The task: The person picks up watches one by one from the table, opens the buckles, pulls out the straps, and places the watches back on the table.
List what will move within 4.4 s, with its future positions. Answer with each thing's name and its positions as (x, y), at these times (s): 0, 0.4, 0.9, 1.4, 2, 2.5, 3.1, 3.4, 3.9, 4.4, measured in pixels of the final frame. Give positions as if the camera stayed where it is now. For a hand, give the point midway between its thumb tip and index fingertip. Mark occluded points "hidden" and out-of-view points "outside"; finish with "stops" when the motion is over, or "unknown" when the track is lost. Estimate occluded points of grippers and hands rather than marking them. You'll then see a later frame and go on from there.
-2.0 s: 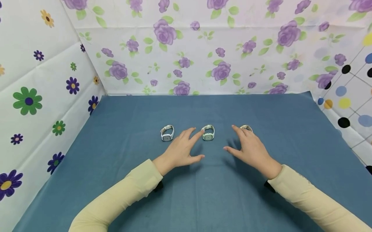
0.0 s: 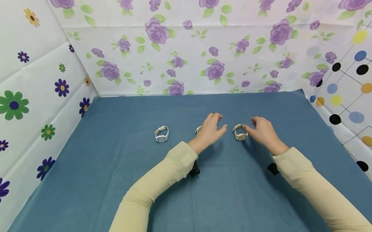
left hand: (222, 122) (225, 122) (226, 124) (230, 126) (231, 128) (233, 129) (232, 130) (232, 130) (232, 129) (229, 127)
right hand: (244, 123) (242, 124) (242, 127) (241, 129) (241, 129) (241, 129) (241, 130) (240, 131) (240, 129) (237, 128)

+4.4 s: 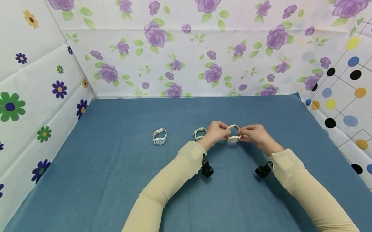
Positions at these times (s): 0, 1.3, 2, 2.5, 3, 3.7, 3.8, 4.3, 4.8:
cream wristwatch: (234, 134) (214, 140) (206, 151) (204, 157) (204, 159) (204, 160) (204, 161) (205, 163) (206, 163)
left hand: (226, 130) (206, 136) (199, 147) (198, 153) (198, 156) stops
right hand: (235, 130) (216, 137) (207, 148) (206, 154) (205, 155) (204, 156) (204, 155) (200, 152) (200, 153)

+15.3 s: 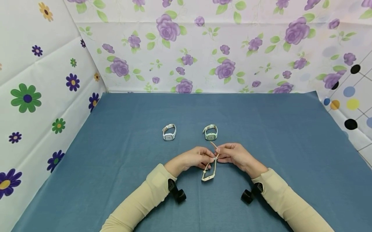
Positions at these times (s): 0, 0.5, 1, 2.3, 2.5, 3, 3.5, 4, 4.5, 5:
cream wristwatch: (210, 167) (209, 167) (210, 168) (210, 168) (210, 167) (210, 165) (212, 160) stops
left hand: (211, 158) (212, 159) (211, 159) (211, 159) (210, 158) (210, 155) (209, 150) (208, 149) stops

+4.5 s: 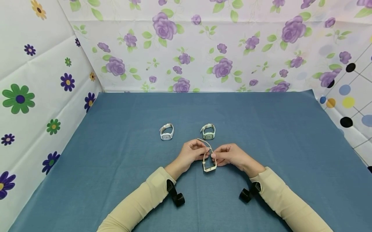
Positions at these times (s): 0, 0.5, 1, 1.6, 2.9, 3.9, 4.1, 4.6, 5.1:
cream wristwatch: (209, 159) (209, 159) (209, 158) (209, 157) (207, 155) (207, 154) (207, 154) (207, 153) (209, 150)
left hand: (205, 148) (204, 147) (203, 146) (202, 144) (196, 141) (194, 140) (195, 140) (197, 140) (198, 138)

